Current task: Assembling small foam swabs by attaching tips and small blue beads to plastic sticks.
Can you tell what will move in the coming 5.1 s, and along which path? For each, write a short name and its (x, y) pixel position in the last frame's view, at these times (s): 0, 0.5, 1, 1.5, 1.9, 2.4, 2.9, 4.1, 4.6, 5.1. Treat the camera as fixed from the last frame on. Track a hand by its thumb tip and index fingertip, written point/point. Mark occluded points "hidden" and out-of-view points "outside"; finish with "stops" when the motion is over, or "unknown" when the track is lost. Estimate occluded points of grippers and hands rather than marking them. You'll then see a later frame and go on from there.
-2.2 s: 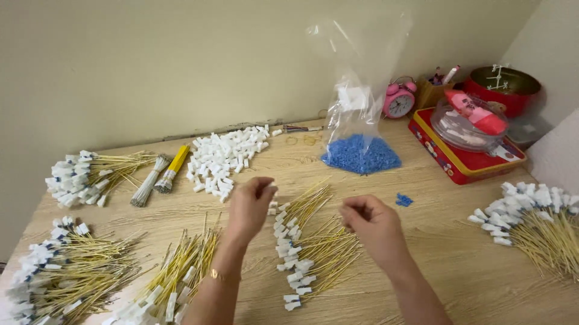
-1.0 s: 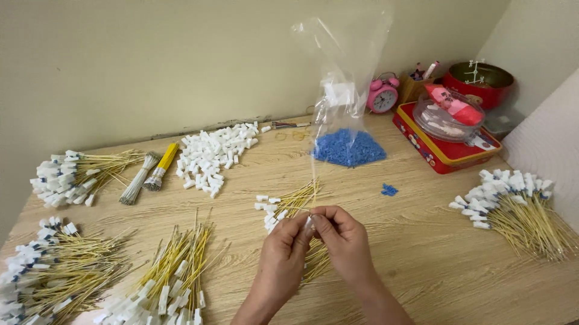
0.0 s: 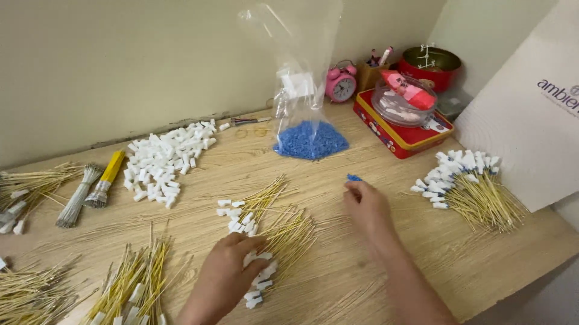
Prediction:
yellow swab with white tip: hidden hidden hidden (249, 199) (273, 199) (278, 203) (280, 204) stops
small blue bead: hidden hidden (335, 182) (295, 209) (267, 217) (275, 221) (275, 221) hidden (286, 225) (290, 220)
left hand: (266, 260)/(265, 239) (221, 210)/(228, 190) (229, 209)/(232, 199) (235, 206)/(232, 199) (261, 227)/(271, 219) (272, 238)/(274, 223) (273, 240)/(276, 222) (266, 235)/(274, 230) (271, 240)/(278, 229) (271, 236)/(275, 227)
right hand: (345, 193)/(346, 187) (346, 183)/(351, 179) (338, 184)/(335, 187) (299, 213)/(291, 207) (273, 224)/(267, 216) (280, 228)/(274, 219) (280, 232)/(274, 218) (274, 243)/(269, 230) (292, 229)/(288, 225) (298, 222)/(290, 218)

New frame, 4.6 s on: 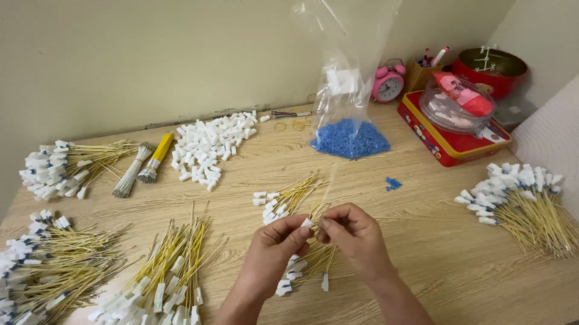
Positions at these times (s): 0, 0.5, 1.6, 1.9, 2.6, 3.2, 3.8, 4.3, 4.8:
yellow swab with white tip: (320, 204) (318, 202) (326, 209) (298, 231) hidden hidden hidden hidden hidden
yellow swab with white tip: hidden hidden hidden hidden hidden hidden hidden (285, 195) (295, 183)
small blue bead: hidden hidden hidden hidden hidden (326, 208) (321, 210) (321, 213) (308, 213)
left hand: (306, 231)/(313, 222) (306, 228)/(310, 220) (309, 231)/(314, 220) (289, 247)/(288, 228) (273, 196)/(270, 193) (260, 201)/(264, 193) (267, 194)/(266, 189) (273, 197)/(268, 192) (277, 203)/(277, 198)
right hand: (327, 224)/(324, 219) (334, 217)/(326, 212) (334, 224)/(328, 214) (385, 188)/(393, 186) (370, 198)/(365, 193) (333, 211)/(326, 209) (329, 215)/(322, 209) (325, 217)/(319, 210) (312, 218)/(307, 213)

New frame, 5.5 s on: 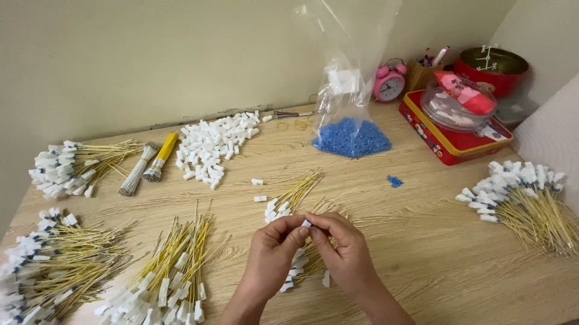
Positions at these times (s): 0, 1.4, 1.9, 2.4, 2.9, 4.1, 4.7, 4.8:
yellow swab with white tip: (275, 181) (271, 180) (299, 180) (314, 204) (316, 211) hidden hidden hidden
yellow swab with white tip: (270, 197) (270, 197) (270, 197) (270, 197) (270, 197) (270, 197) (261, 193) (260, 186)
left hand: (305, 231)/(309, 221) (258, 184)/(257, 181) (285, 208)/(289, 202) (305, 239)/(308, 223) (309, 242)/(312, 227) (261, 204)/(256, 191) (253, 203)/(249, 196) (253, 193)/(248, 191)
right hand: (312, 231)/(307, 217) (377, 190)/(380, 192) (317, 217)/(313, 212) (312, 229)/(309, 225) (315, 231)/(309, 227) (392, 186)/(387, 177) (378, 176)/(383, 174) (370, 178)/(370, 178)

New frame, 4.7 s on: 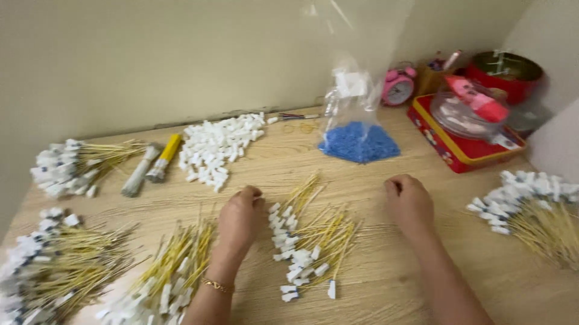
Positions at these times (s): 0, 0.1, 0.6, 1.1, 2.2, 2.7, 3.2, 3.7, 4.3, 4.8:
yellow swab with white tip: (270, 196) (269, 189) (326, 194) (317, 222) hidden hidden hidden hidden hidden hidden
yellow swab with white tip: hidden hidden hidden hidden hidden (296, 198) (294, 194) (329, 208) (323, 217) (321, 210)
small blue bead: hidden hidden hidden hidden hidden hidden (349, 207) (317, 225) (319, 238) (314, 232)
left hand: (260, 204)/(256, 197) (261, 195)/(256, 192) (308, 222)/(312, 215) (314, 232)/(318, 222) (273, 210)/(270, 201) (288, 216)/(285, 207) (277, 203)/(277, 198) (309, 238)/(312, 228) (316, 250)/(318, 239) (312, 240)/(313, 230)
right hand: (388, 183)/(393, 181) (380, 185)/(380, 185) (325, 219)/(323, 209) (323, 231)/(316, 219) (394, 189)/(401, 190) (388, 195)/(397, 195) (353, 212)/(345, 202) (322, 232)/(320, 223) (324, 244)/(319, 235) (325, 247)/(317, 229)

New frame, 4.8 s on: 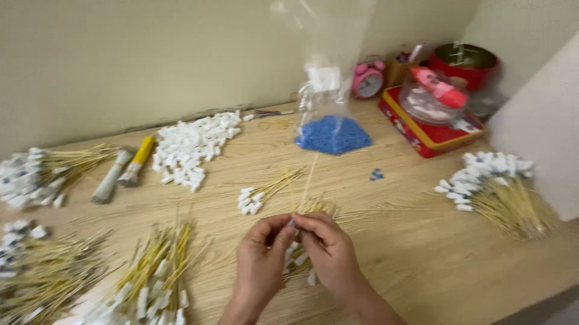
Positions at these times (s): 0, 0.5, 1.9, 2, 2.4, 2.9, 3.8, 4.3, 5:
yellow swab with white tip: hidden hidden (271, 204) (287, 203) (303, 209) (299, 218) hidden hidden hidden
yellow swab with white tip: hidden hidden hidden hidden hidden hidden hidden (262, 198) (306, 204)
left hand: (291, 228)/(292, 219) (255, 218)/(256, 209) (263, 211)/(257, 204) (271, 217)/(267, 212) (294, 235)/(293, 223) (298, 231)/(297, 221) (246, 211)/(238, 204) (250, 217)/(243, 207) (287, 235)/(295, 224)
right hand: (304, 234)/(296, 217) (380, 178)/(381, 174) (309, 220)/(304, 215) (305, 222)/(300, 216) (298, 228)/(293, 223) (306, 235)/(295, 220) (376, 174)/(382, 173) (322, 211)/(321, 205) (300, 227)/(294, 224)

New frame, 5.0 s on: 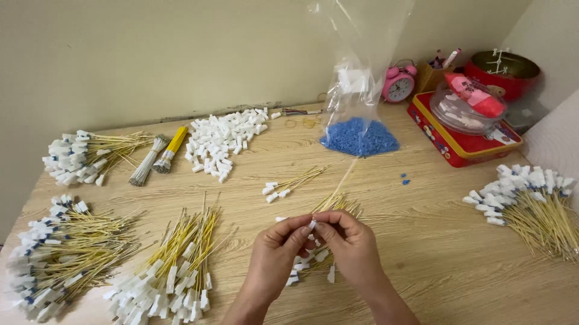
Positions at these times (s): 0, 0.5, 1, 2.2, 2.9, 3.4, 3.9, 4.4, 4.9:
yellow swab with white tip: (327, 202) (322, 208) (312, 216) hidden hidden hidden hidden hidden hidden
yellow swab with white tip: hidden hidden hidden (286, 179) (289, 183) (302, 179) (323, 203) (321, 208) (316, 219)
pile of yellow swabs with white tips and blue beads: hidden hidden hidden (306, 235) (315, 247) stops
left hand: (307, 231)/(315, 221) (312, 237)/(312, 224) (309, 240)/(311, 226) (275, 197)/(271, 183) (286, 199)/(281, 195) (289, 207)/(289, 205) (301, 228)/(311, 217) (310, 236)/(316, 223) (304, 232)/(305, 220)
right hand: (320, 224)/(314, 221) (319, 228)/(314, 223) (318, 237)/(308, 226) (324, 227)/(306, 214) (395, 175)/(405, 179) (372, 177)/(375, 178) (316, 223)/(312, 218) (318, 230)/(314, 219) (327, 223)/(321, 212)

